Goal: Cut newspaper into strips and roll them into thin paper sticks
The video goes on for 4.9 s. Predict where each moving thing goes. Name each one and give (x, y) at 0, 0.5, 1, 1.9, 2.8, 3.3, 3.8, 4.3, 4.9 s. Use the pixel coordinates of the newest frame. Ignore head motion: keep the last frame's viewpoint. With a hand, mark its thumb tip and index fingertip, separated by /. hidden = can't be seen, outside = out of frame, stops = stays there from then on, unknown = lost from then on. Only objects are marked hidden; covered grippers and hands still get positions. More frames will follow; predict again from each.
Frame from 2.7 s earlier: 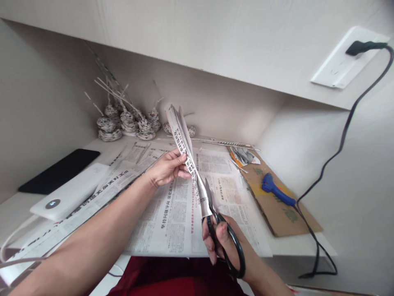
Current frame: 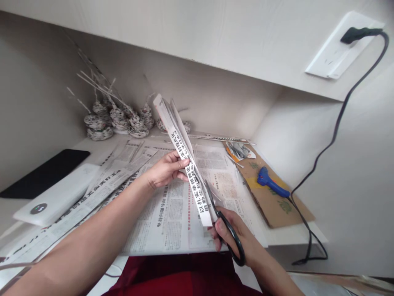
black-handled scissors: (220, 220) (220, 215) (220, 213) (216, 220) (215, 218) (210, 218) (211, 218) (211, 215) (210, 212)
folded newspaper strip: (187, 161) (192, 167) (195, 174) (197, 181) (200, 190) (192, 187) (198, 195) (198, 198) (198, 199)
left hand: (190, 163)/(191, 161) (196, 168)/(196, 166) (198, 171)/(197, 169) (196, 170)/(195, 167) (200, 179)/(200, 176) (190, 167)/(193, 163) (195, 171)/(195, 168) (196, 174)/(196, 171) (198, 176)/(198, 173)
right hand: (213, 219)/(212, 231) (218, 210)/(202, 224) (219, 210)/(198, 215) (213, 214)/(203, 224) (212, 214)/(198, 221) (205, 220)/(208, 233) (207, 215)/(200, 232) unknown

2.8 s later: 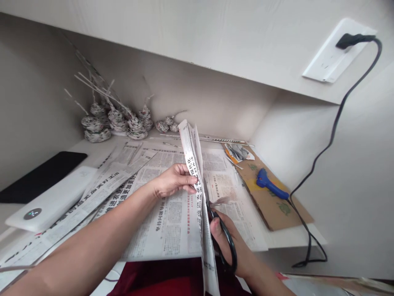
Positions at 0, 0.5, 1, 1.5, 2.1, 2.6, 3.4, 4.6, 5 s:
black-handled scissors: (215, 222) (210, 221) (211, 221) (211, 218) (210, 215) (206, 216) (208, 212) stops
folded newspaper strip: (199, 193) (192, 190) (197, 198) (198, 201) (197, 203) (192, 204) (196, 201) (196, 203) (194, 204)
left hand: (199, 182)/(200, 178) (189, 169)/(192, 166) (194, 174)/(194, 171) (195, 176)/(196, 174) (197, 178)/(198, 175) (189, 166)/(191, 164) (195, 173)/(195, 172) (188, 165)/(189, 164) (193, 172)/(193, 171)
right hand: (212, 217)/(197, 225) (205, 224)/(208, 237) (208, 219)/(200, 236) unknown

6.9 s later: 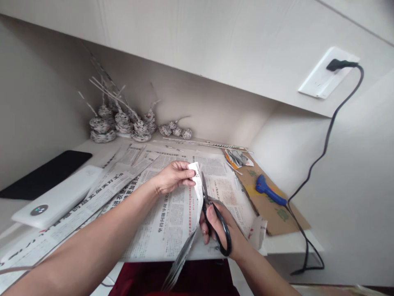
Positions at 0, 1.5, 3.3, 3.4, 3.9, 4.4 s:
black-handled scissors: (211, 210) (211, 206) hidden (222, 190) (221, 158) (227, 157)
folded newspaper strip: (198, 210) (198, 212) (192, 171) (194, 169) (183, 156) (197, 175)
left hand: (196, 174)/(195, 174) (199, 182)/(199, 180) (167, 148)/(163, 148) (167, 146)/(164, 147) (144, 132)/(167, 147) (197, 178)/(195, 174)

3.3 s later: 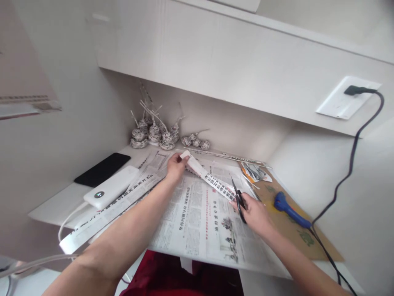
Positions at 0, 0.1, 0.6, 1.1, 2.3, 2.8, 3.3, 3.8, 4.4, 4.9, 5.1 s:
black-handled scissors: hidden (239, 200) (239, 169) (244, 169) (239, 172) (245, 170) (264, 171) (265, 174) (244, 174) (236, 172) (225, 179)
folded newspaper strip: (211, 179) (213, 177) (205, 164) (216, 183) (212, 188) (213, 186) (218, 184) (214, 163) (195, 163) (198, 166) (201, 172)
left hand: (190, 157)/(187, 156) (191, 155)/(188, 155) (177, 143)/(193, 155) (216, 185)/(214, 181) (213, 191)/(216, 185) (212, 197)/(217, 190) (205, 199)/(213, 196) (188, 152)/(197, 156) (198, 160)/(200, 156) (204, 164)/(204, 153) (208, 174)/(208, 165)

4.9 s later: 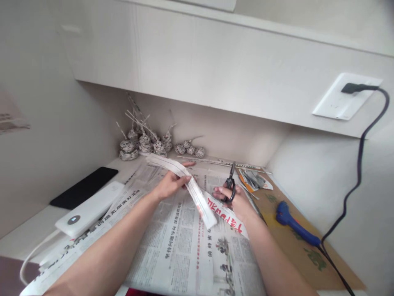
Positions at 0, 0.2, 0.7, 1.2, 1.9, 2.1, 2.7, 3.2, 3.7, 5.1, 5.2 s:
black-handled scissors: (230, 183) (217, 192) (211, 198) (212, 194) (207, 201) (203, 206) (203, 205) (205, 202) stops
folded newspaper strip: (187, 178) (192, 185) (191, 186) (189, 179) (171, 164) (171, 163) (175, 165) (178, 167) stops
left hand: (192, 177)/(194, 163) (198, 187)/(199, 176) (192, 177)/(191, 179) (199, 184)/(200, 190) (181, 166)/(184, 167) (181, 165)/(183, 166) (187, 171)/(188, 173) (194, 180)/(193, 175) (195, 183)/(196, 176) stops
right hand: (219, 187)/(223, 187) (206, 201)/(214, 197) (201, 205)/(207, 202) (201, 201)/(208, 199) (209, 199)/(203, 212) (204, 204)/(200, 218) (203, 202)/(198, 217) (209, 195)/(197, 214) (213, 193)/(196, 214) stops

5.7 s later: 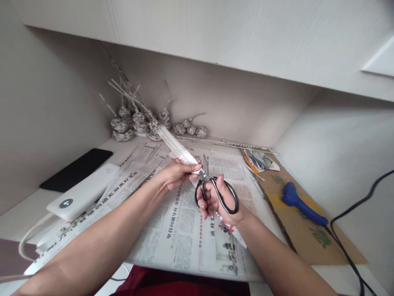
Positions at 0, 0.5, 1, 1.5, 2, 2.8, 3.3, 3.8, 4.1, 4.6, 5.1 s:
black-handled scissors: (210, 183) (209, 185) (207, 186) (208, 187) (210, 188) (211, 193) (210, 193) (213, 193) (216, 194) stops
folded newspaper strip: (180, 149) (179, 147) (177, 150) (183, 155) (186, 160) (190, 169) (190, 168) (192, 174) (196, 176) (195, 176) (200, 186)
left hand: (202, 167)/(200, 162) (202, 167)/(200, 163) (188, 155)/(187, 150) (196, 163)/(195, 156) (199, 167)/(197, 160) (195, 164)/(194, 158) (196, 165)/(194, 159) (191, 160)/(190, 152) (196, 165)/(195, 157) (186, 155)/(186, 148) (195, 164)/(194, 155)
right hand: (223, 174)/(199, 198) (216, 176)/(204, 199) (209, 180)/(205, 202) (216, 176)/(200, 202) (215, 177)/(204, 202) (208, 181)/(201, 202) (205, 181)/(204, 202) (207, 181)/(203, 204) (212, 180)/(197, 200) (204, 182)/(205, 204) (211, 180)/(200, 199)

